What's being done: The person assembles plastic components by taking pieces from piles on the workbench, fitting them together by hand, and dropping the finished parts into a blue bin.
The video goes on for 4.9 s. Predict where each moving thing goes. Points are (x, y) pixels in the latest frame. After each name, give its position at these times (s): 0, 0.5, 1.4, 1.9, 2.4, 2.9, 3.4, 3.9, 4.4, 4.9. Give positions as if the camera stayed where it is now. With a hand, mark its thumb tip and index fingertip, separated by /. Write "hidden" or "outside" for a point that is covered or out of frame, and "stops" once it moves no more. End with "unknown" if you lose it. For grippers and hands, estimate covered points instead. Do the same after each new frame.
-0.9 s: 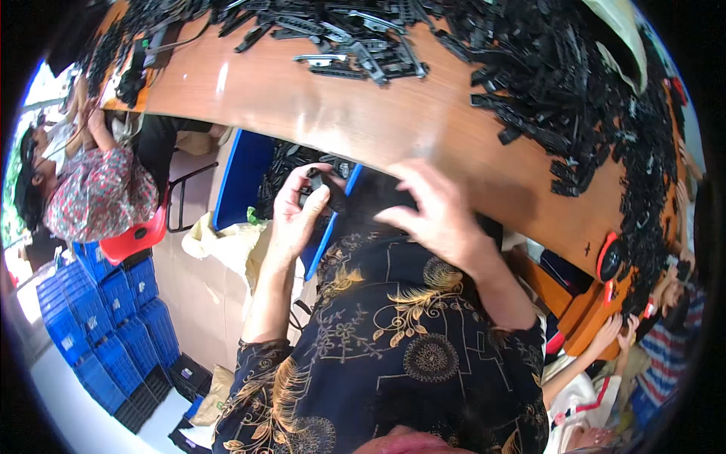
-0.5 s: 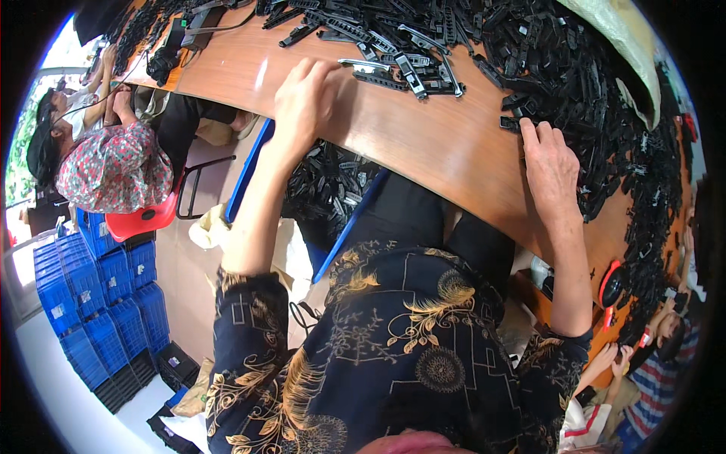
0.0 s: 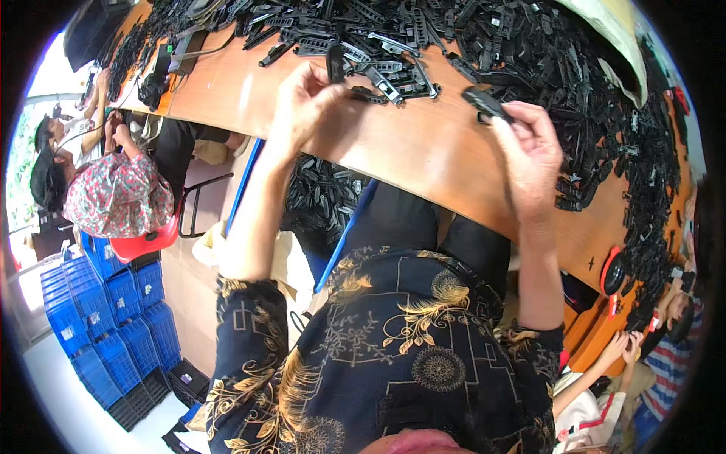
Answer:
black slotted plastic strip: (336, 64) (425, 98) (425, 147) (425, 155) hidden hidden hidden hidden hidden hidden
black plastic cover: (485, 104) (450, 120) (422, 156) (423, 159) hidden hidden hidden hidden hidden hidden
black slotted plastic strip: (383, 85) (383, 85) (383, 85) (383, 85) (386, 85) (434, 107) (424, 121) (382, 153) hidden hidden
black plastic cover: hidden (497, 119) (497, 119) (497, 119) (489, 115) (464, 109) (437, 125) (394, 157) hidden hidden
black plastic cover: hidden (520, 148) (520, 148) (520, 148) (520, 148) (520, 148) (520, 148) (520, 148) (510, 138) (497, 127)
left hand: (344, 91)/(337, 82) (445, 134)/(414, 91) (421, 156)/(415, 136) (420, 156)/(416, 141) (370, 84)/(380, 74) (416, 82)/(429, 79) (440, 124)/(436, 103) (395, 161)/(390, 139) (313, 174)/(310, 151) (348, 98)/(352, 80)
right hand: (494, 121)/(503, 105) (450, 135)/(463, 127) (422, 176)/(444, 146) (422, 185)/(430, 167) (505, 128)/(502, 120) (474, 119)/(464, 97) (449, 137)/(444, 122) (397, 181)/(410, 166) (490, 171)/(491, 152) (491, 143)/(492, 122)

